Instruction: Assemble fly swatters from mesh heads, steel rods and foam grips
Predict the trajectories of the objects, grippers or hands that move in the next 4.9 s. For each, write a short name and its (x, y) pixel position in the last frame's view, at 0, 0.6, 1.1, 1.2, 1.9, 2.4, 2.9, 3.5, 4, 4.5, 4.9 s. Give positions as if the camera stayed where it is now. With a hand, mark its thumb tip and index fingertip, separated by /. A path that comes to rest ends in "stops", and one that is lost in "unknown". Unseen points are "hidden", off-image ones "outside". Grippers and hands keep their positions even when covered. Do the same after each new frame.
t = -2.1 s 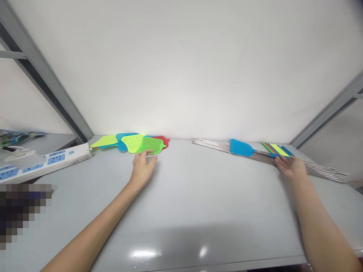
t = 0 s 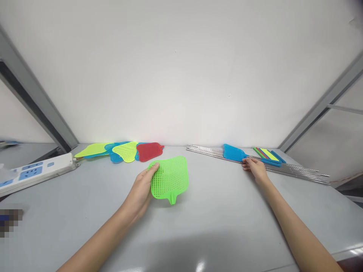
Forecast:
green mesh swatter head: (170, 178) (173, 178) (173, 179) (174, 179) (178, 190) (178, 195) stops
telescopic steel rod: hidden (253, 170) (256, 167) (257, 168) (248, 167) (221, 174) (204, 171) (186, 165) (189, 161) (189, 162) (189, 167)
left hand: (160, 164)/(168, 165) (163, 165)/(170, 168) (165, 165)/(170, 172) (164, 165)/(170, 172) (173, 175)/(174, 182) (165, 167)/(170, 166) (147, 163)/(155, 162) (118, 157)/(127, 156) (115, 158)/(122, 157) (123, 156)/(128, 155) (118, 157)/(116, 158)
right hand: (245, 159)/(243, 160) (238, 166)/(238, 165) (238, 161)/(237, 163) (238, 161)/(236, 161) (231, 162)/(232, 167) (216, 172)/(215, 177) (222, 166)/(222, 172) (251, 161)/(252, 168) (264, 157)/(262, 159) unknown

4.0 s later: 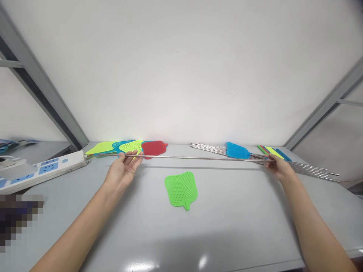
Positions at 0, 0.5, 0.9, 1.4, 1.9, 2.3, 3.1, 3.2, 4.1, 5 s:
telescopic steel rod: (192, 158) (192, 159) (193, 164) (192, 168) (191, 170) (194, 171) (194, 173) stops
left hand: (122, 155)/(128, 154) (129, 153)/(134, 151) (125, 154)/(123, 154) (120, 160)/(113, 166) (121, 162)/(114, 170) (123, 165)/(116, 172) (130, 170)/(123, 176) (130, 170)/(123, 176) (129, 170)/(122, 177) (126, 170)/(120, 176)

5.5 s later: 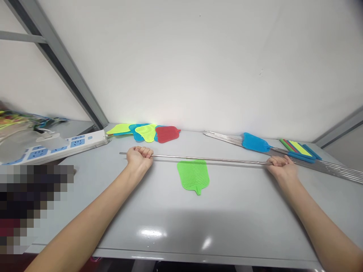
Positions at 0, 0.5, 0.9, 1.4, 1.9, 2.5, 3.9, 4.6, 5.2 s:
telescopic steel rod: (203, 159) (203, 159) (202, 161) (202, 163) (200, 165) (200, 165) (203, 158) (205, 163) (207, 165)
left hand: (141, 148)/(135, 153) (143, 148)/(136, 153) (143, 149)/(135, 154) (149, 154)/(142, 158) (152, 155)/(146, 161) (152, 154)/(147, 161) (134, 143)/(134, 149) (142, 154)/(147, 154) (146, 156)/(154, 155)
right hand: (283, 156)/(286, 165) (281, 157)/(285, 165) (278, 160)/(282, 168) (271, 160)/(276, 169) (265, 161)/(270, 169) (264, 162)/(268, 170) (273, 164)/(273, 167) (272, 163)/(271, 169) (269, 165)/(268, 170)

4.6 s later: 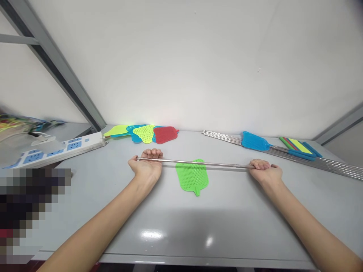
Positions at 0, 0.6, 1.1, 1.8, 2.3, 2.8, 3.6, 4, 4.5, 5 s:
telescopic steel rod: (204, 163) (206, 166) (199, 160) (178, 164) (187, 170) (188, 174) (198, 179) (200, 181) (202, 182) (200, 172)
left hand: (139, 156)/(144, 156) (144, 158)/(152, 156) (134, 148)/(142, 150) (100, 136)/(109, 136) (116, 141)/(127, 142) (120, 144)/(131, 146) (147, 150)/(156, 154) (156, 153)/(163, 157) (158, 152)/(165, 157) (162, 137)/(169, 138)
right hand: (272, 162)/(271, 169) (270, 164)/(268, 170) (262, 165)/(263, 169) (229, 176)/(226, 187) (224, 182)/(230, 192) (225, 187)/(234, 193) (216, 188)/(223, 196) (213, 188)/(221, 197) (214, 185)/(219, 197) (216, 184)/(216, 194)

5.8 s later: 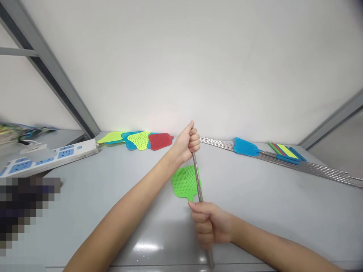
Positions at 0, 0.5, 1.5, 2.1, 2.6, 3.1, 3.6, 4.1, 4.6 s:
telescopic steel rod: (199, 189) (198, 191) (199, 197) (199, 199) (203, 207) (203, 207) (203, 205) (201, 201) (201, 201)
left hand: (195, 120)/(188, 134) (193, 131)/(187, 141) (196, 144)/(190, 155) (196, 148)/(191, 159) (196, 154)/(191, 163) (196, 157)/(191, 164) (197, 157)/(193, 163) (198, 148)/(190, 153) (201, 145)/(188, 152)

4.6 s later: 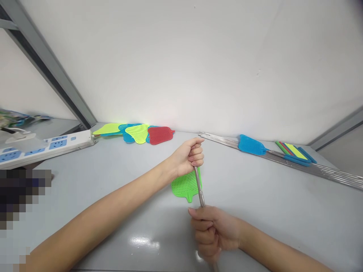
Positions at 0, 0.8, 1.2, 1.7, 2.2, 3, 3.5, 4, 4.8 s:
telescopic steel rod: (202, 204) (203, 205) (203, 205) (205, 209) (206, 216) (213, 211) (214, 207) (216, 213) (217, 219)
left hand: (205, 141)/(190, 149) (200, 141)/(191, 151) (200, 145)/(190, 155) (204, 153)/(194, 164) (208, 162)/(198, 176) (205, 155)/(210, 164) (204, 155)/(209, 166) (205, 158)/(209, 172) (206, 166)/(211, 180)
right hand: (193, 208)/(212, 226) (195, 206)/(212, 227) (195, 205)/(212, 227) (197, 202)/(212, 226) (197, 207)/(214, 226) (205, 190)/(209, 205) (206, 188)/(214, 200) (205, 189)/(215, 203) (206, 191)/(215, 205)

